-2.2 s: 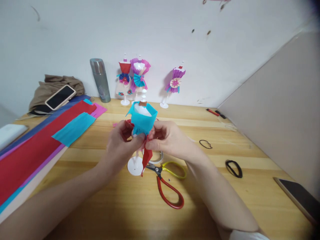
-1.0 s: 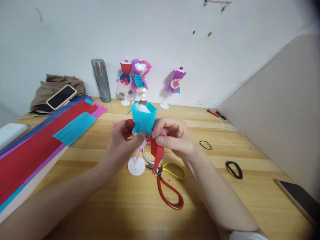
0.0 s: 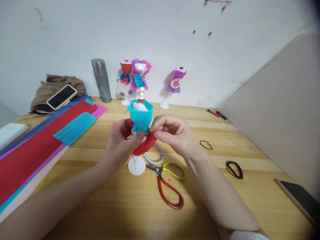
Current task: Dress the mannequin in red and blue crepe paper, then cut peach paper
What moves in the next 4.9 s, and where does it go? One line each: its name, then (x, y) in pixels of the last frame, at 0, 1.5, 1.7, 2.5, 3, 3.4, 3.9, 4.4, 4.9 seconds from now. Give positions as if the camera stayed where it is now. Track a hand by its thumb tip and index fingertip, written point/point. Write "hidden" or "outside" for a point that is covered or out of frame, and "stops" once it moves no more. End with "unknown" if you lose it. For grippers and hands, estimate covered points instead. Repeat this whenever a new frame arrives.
red crepe paper skirt: (146, 143) (144, 147) (146, 148) (148, 147) (148, 146) (148, 147) (148, 148) (147, 150) (146, 142)
left hand: (144, 130)/(137, 130) (145, 130)/(139, 130) (145, 130)/(139, 130) (146, 131)/(141, 129) (150, 133)/(140, 129) (149, 134)/(138, 129) (151, 135)/(138, 130) (141, 131)/(140, 132) (146, 132)/(138, 130)
right hand: (153, 134)/(153, 132) (153, 132)/(157, 131) (156, 134)/(161, 139) (152, 135)/(149, 141) (154, 134)/(148, 139) (158, 135)/(148, 141) (155, 132)/(149, 138) (155, 132)/(151, 139) (155, 130)/(151, 134)

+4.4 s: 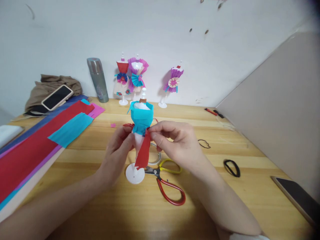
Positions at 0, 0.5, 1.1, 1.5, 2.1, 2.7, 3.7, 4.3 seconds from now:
white mini mannequin with blue paper bodice: (140, 132) (142, 129) (138, 130) (143, 137) (150, 146) (154, 149) (160, 144) (161, 140)
red crepe paper skirt: (143, 151) (143, 143) (140, 140) (141, 149) (146, 159) (148, 162) (153, 164) (150, 154)
left hand: (137, 132)/(136, 133) (142, 133)/(134, 131) (137, 128)/(131, 128) (141, 137)/(144, 135) (147, 145)/(149, 143) (149, 143)/(152, 147) (149, 155)/(147, 164) (149, 143)/(147, 149)
right hand: (151, 133)/(147, 139) (151, 130)/(147, 135) (152, 126)/(149, 130) (162, 110)/(150, 111) (167, 107)/(152, 114) (164, 112)/(161, 115) (195, 119)/(177, 121) (191, 116)/(177, 117)

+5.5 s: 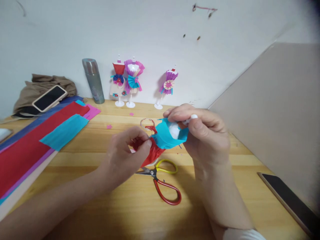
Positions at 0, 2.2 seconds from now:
red crepe paper skirt: (150, 152) (148, 146)
left hand: (146, 141)/(147, 147) (142, 118)/(144, 122)
right hand: (189, 118)/(176, 119) (178, 109)/(170, 111)

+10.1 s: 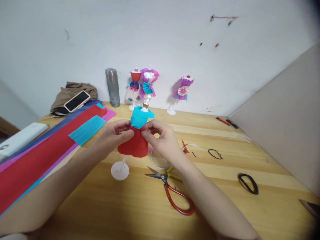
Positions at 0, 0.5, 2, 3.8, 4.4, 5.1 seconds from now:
white mini mannequin with blue paper bodice: (136, 131) (136, 137) hidden (136, 145) stops
red crepe paper skirt: (134, 143) (134, 150) (131, 161) (136, 162) stops
right hand: (142, 132)/(141, 132) (143, 133)/(145, 134) (143, 141)/(147, 150) (145, 145)/(146, 146) (144, 142)/(145, 145) (142, 142)/(145, 146)

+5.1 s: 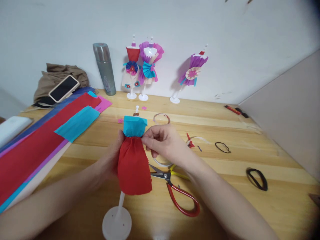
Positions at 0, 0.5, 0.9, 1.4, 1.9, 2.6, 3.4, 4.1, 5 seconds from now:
white mini mannequin with blue paper bodice: (133, 143) (134, 145) (133, 146) (134, 147) (134, 147) (130, 148) (128, 148) (129, 149) (130, 150)
red crepe paper skirt: (134, 167) (139, 167) (135, 170) (134, 169) (147, 160) (139, 166) (139, 165) (144, 168) (146, 169)
left hand: (125, 129)/(140, 142) (127, 135)/(143, 138) (131, 132)/(142, 143) (132, 134)/(142, 142) (137, 135)/(143, 140) (141, 142)/(139, 142) (139, 143)/(137, 140) (141, 145)/(138, 140) (144, 147)/(136, 144)
right hand: (141, 140)/(145, 147) (145, 144)/(147, 146) (144, 145)/(151, 148) (142, 148)/(147, 153) (151, 138)/(154, 143) (148, 146)/(151, 150) (146, 141)/(155, 148) (142, 145)/(147, 146) (154, 146)/(155, 148)

